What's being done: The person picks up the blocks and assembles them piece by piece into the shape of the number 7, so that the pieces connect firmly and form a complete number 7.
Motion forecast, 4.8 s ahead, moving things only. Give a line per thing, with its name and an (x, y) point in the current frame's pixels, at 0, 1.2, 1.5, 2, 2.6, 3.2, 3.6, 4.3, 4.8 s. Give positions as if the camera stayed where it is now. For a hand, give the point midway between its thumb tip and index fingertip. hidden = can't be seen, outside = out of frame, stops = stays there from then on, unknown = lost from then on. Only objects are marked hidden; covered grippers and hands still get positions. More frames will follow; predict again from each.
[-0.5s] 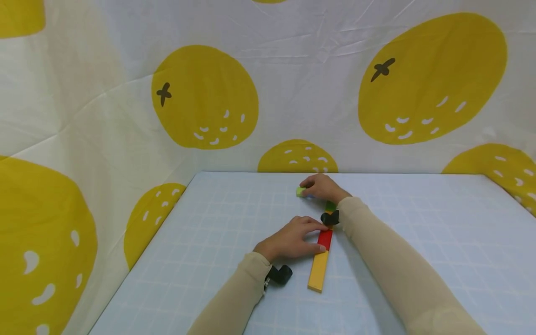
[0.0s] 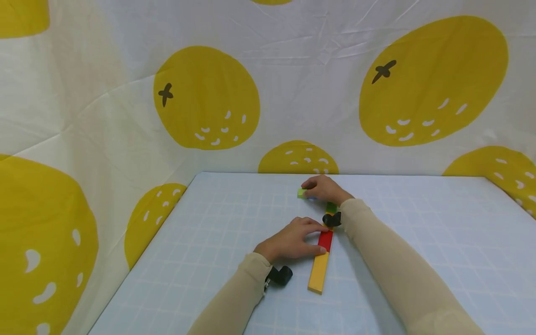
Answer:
right hand: (302, 191) (326, 176) (339, 178) (356, 185) (378, 206) (386, 230) (387, 239) (385, 248) (384, 252)

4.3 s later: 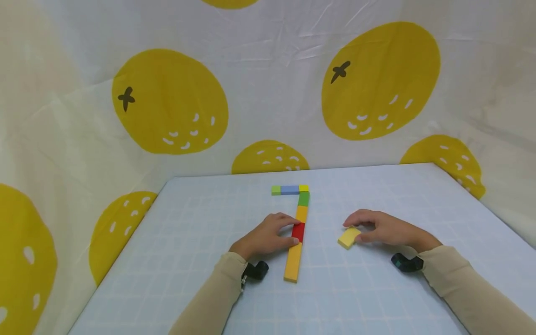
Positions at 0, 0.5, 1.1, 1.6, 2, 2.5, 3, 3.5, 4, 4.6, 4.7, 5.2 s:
pale yellow rectangular block: (349, 237) (350, 238) (350, 237) (352, 237) (350, 235) (347, 229) (345, 224) (346, 217) (331, 208) (309, 198) (308, 197) (304, 189)
left hand: (300, 237) (300, 237) (300, 237) (300, 236) (300, 236) (298, 233) (287, 232) (273, 235) (267, 239) stops
right hand: (351, 235) (350, 238) (351, 239) (354, 239) (353, 238) (350, 233) (348, 225) (349, 217) (335, 210) (312, 198) (310, 197) (305, 190)

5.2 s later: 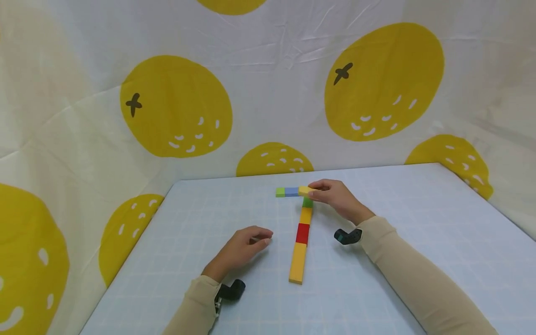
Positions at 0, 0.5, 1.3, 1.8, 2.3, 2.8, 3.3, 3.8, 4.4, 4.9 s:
pale yellow rectangular block: (307, 191) (303, 190) (296, 185) (286, 186) (282, 183) (281, 186) (279, 182) (276, 178) (269, 181) (266, 184)
right hand: (308, 192) (303, 190) (294, 185) (285, 187) (282, 184) (281, 185) (277, 183) (275, 180) (267, 182) (266, 185)

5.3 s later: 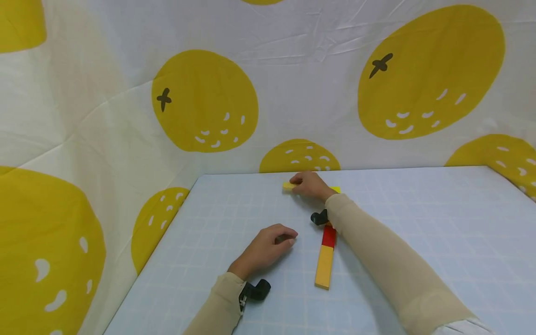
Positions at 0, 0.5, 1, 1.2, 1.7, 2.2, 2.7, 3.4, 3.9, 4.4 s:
right hand: (290, 186) (290, 190) (293, 190) (294, 190) (296, 190) (297, 191) (304, 179) (340, 181) (369, 197) (380, 202)

